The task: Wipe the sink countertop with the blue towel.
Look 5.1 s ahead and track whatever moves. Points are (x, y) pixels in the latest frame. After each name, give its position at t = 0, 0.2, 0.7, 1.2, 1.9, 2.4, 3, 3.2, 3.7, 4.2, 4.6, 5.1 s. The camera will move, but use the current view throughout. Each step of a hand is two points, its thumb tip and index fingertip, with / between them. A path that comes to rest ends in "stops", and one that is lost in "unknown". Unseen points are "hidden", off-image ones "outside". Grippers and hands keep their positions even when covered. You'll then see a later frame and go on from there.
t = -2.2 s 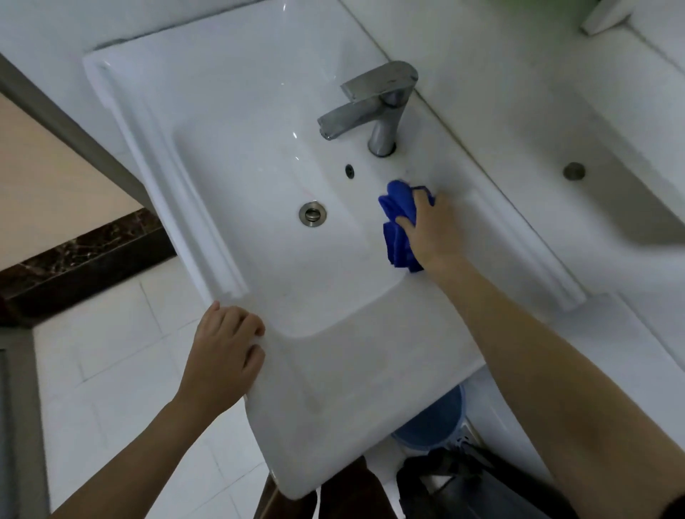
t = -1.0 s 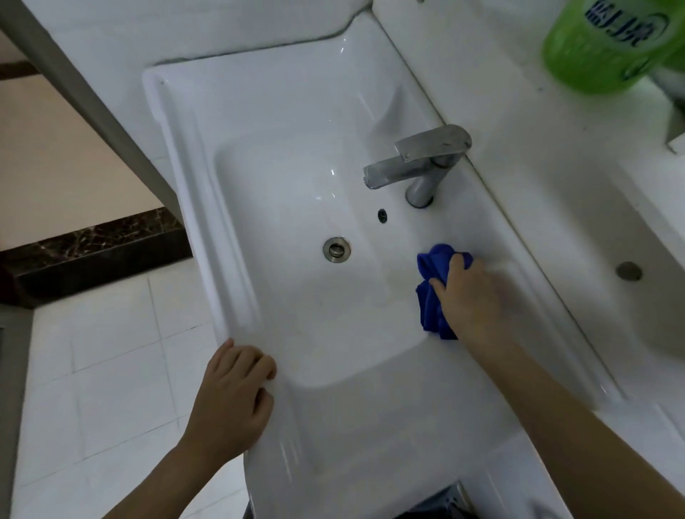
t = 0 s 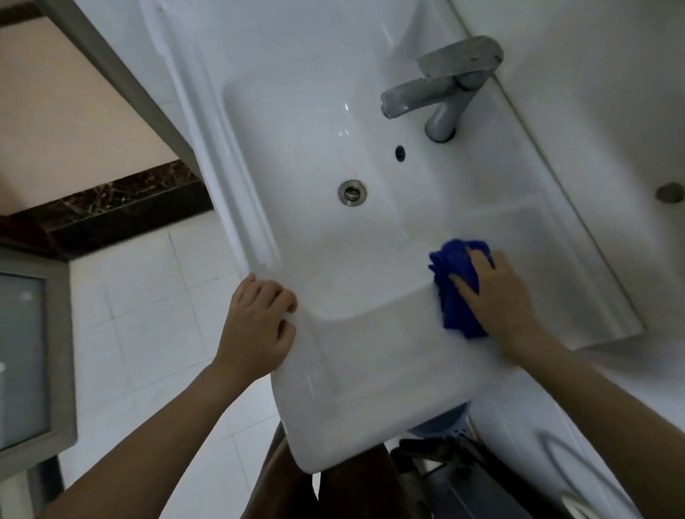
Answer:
blue towel: (456, 282) (401, 336) (487, 295) (386, 398) (534, 234) (573, 306) (458, 308) (377, 321) (327, 406) (384, 452) (333, 474) (88, 511)
left hand: (281, 320)/(286, 312) (279, 320)/(286, 313) (279, 318)/(286, 310) (280, 320)/(283, 314) (280, 318)/(285, 313) (280, 318)/(289, 314) (278, 318)/(285, 311) (279, 317)/(284, 311) (284, 327)/(287, 320) (276, 425)/(288, 402) (144, 510)/(168, 457) outside
right hand: (455, 278)/(470, 253) (396, 331)/(407, 300) (490, 291)/(497, 263) (397, 380)/(401, 358) (551, 234)/(573, 208) (584, 303)/(617, 278) (465, 299)/(475, 279) (382, 310)/(390, 284) (330, 402)/(335, 383) (388, 433)/(399, 397) (339, 459)/(343, 405) (72, 506)/(70, 455)

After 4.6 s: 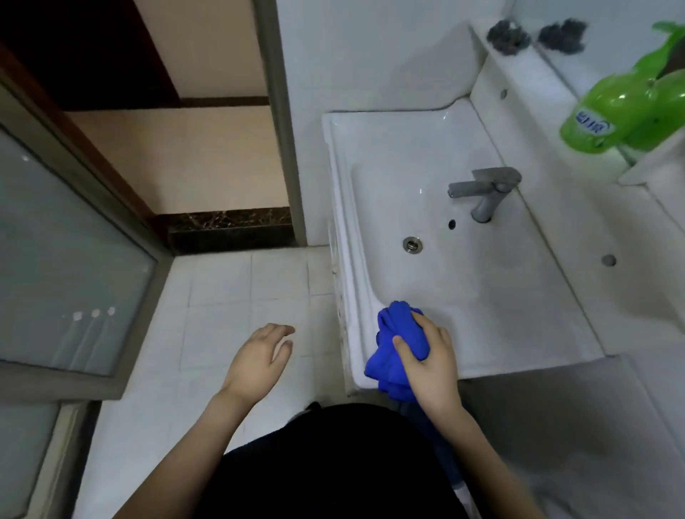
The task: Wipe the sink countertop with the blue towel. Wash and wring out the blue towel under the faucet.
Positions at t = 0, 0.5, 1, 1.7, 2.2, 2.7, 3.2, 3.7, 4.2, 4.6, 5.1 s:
blue towel: (394, 348) (257, 335) (220, 291) (251, 163) (304, 164) (322, 191) (411, 195) (435, 219) (433, 211) (425, 201) (424, 207)
left hand: (288, 341)/(294, 331) (94, 430)/(104, 421) (39, 335)/(54, 330) (141, 167)/(149, 170) (258, 121)/(261, 130) (313, 140)/(315, 147) (397, 152)/(402, 159) (479, 174)/(474, 176) (492, 168)/(484, 176) (461, 162)/(458, 172) (442, 196)/(436, 217)
right hand: (400, 336)/(407, 313) (254, 327)/(257, 305) (218, 285)/(230, 264) (250, 160)/(265, 147) (305, 161)/(324, 158) (324, 189)/(342, 194) (417, 193)/(436, 196) (445, 218)/(457, 224) (442, 211)/(453, 215) (437, 199)/(446, 201) (431, 208)/(432, 203)

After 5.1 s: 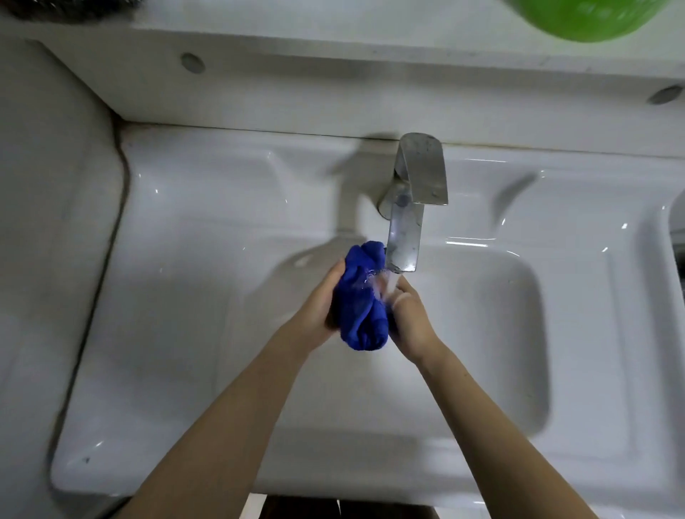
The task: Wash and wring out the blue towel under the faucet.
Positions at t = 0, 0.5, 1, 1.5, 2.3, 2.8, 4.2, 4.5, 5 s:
blue towel: (363, 296) (360, 309) (376, 313) (361, 325) (380, 343) (360, 338) (362, 328) (365, 324) (385, 330)
left hand: (353, 259)/(373, 274) (340, 270)/(358, 269) (350, 272)/(361, 288) (359, 263)/(376, 295) (380, 290)/(392, 303) (365, 289)/(373, 298) (362, 293)/(370, 303) (378, 290)/(387, 301) (378, 293)/(384, 304)
right hand: (373, 288)/(364, 283) (387, 276)/(372, 290) (390, 293)/(376, 274) (359, 291)/(371, 309) (374, 277)/(383, 298) (370, 289)/(374, 319) (367, 283)/(375, 310) (372, 278)/(381, 309) (391, 284)/(396, 302)

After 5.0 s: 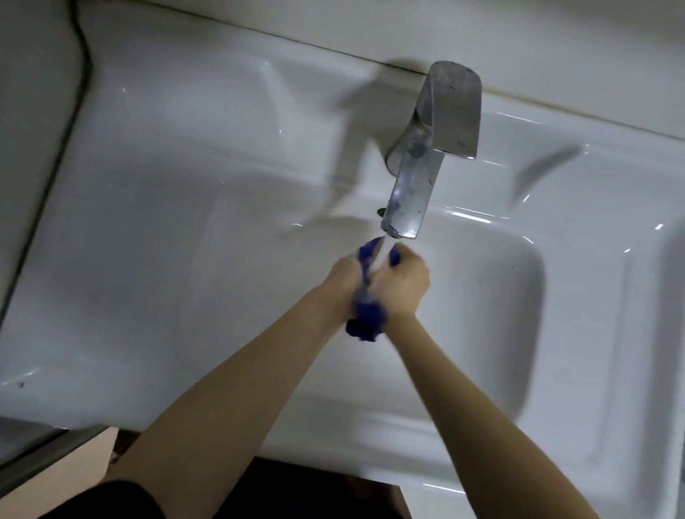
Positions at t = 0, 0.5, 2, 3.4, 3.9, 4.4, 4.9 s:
blue towel: (368, 300) (351, 287) (377, 298) (383, 308) (438, 333) (463, 377) (373, 335)
chrome faucet lever: (455, 109) (455, 109) (455, 109) (455, 109) (454, 111) (454, 124) (454, 124)
left hand: (368, 258)/(372, 271) (364, 253)/(367, 271) (368, 259)/(375, 271) (333, 236)/(340, 203) (415, 214)/(450, 160) (398, 267)/(360, 231) (406, 279)/(421, 313)
right hand: (385, 250)/(386, 271) (370, 239)/(376, 269) (396, 240)/(403, 260) (384, 282)/(391, 278) (448, 310)/(462, 300) (477, 339)/(494, 322) (400, 338)/(392, 298)

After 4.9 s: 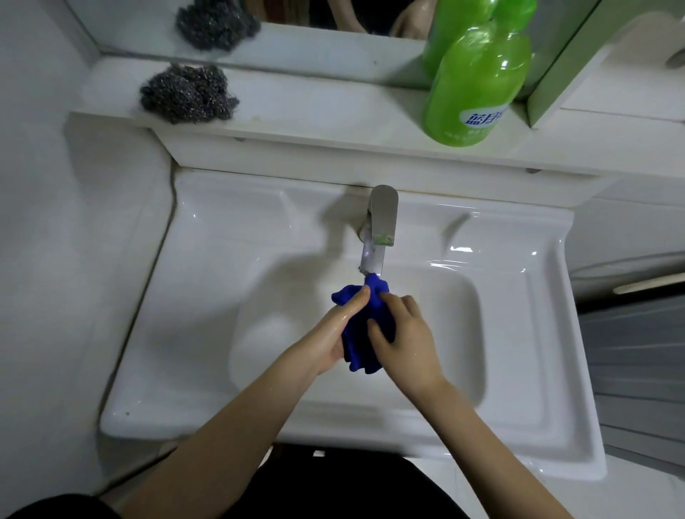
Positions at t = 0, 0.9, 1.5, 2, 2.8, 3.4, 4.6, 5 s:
blue towel: (362, 324) (371, 308) (334, 340) (350, 342) (368, 362) (370, 332) (365, 301) (348, 327)
left hand: (372, 288)/(388, 312) (392, 291)/(402, 264) (342, 325)/(339, 323) (361, 309)/(364, 309) (334, 355)/(347, 339) (387, 376)/(372, 357) (332, 270)/(346, 275) (336, 308)/(334, 295)
right hand: (376, 322)/(368, 302) (360, 341)/(344, 333) (347, 353)/(356, 356) (351, 369)/(357, 356) (357, 395)/(361, 380) (378, 316)/(381, 310) (368, 339)/(375, 312) (382, 320)/(360, 318)

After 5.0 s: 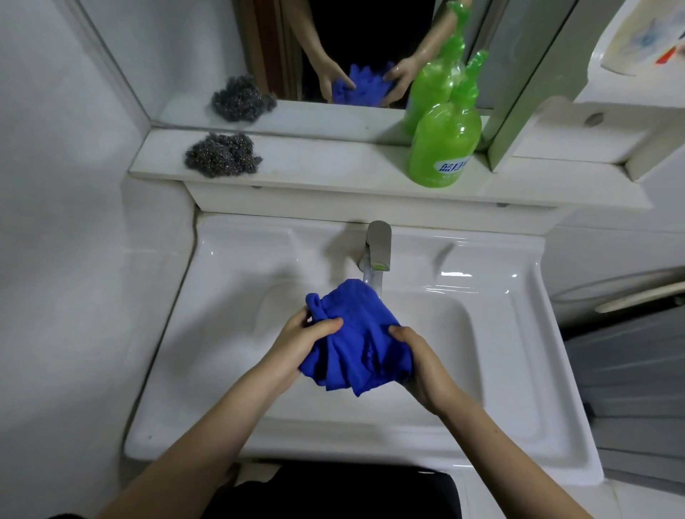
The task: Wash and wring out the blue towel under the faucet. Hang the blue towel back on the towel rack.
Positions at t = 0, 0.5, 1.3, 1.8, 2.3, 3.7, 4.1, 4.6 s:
blue towel: (355, 338) (361, 346) (364, 331) (364, 370) (471, 399) outside outside outside
left hand: (344, 321)/(341, 312) (350, 321)/(352, 321) (341, 247)/(341, 258) (337, 352)/(337, 350) (337, 320)/(350, 317) outside outside outside
right hand: (384, 330)/(365, 329) (366, 328)/(362, 306) (387, 320)/(376, 338) (387, 366)/(400, 377) (477, 414)/(468, 421) outside outside outside

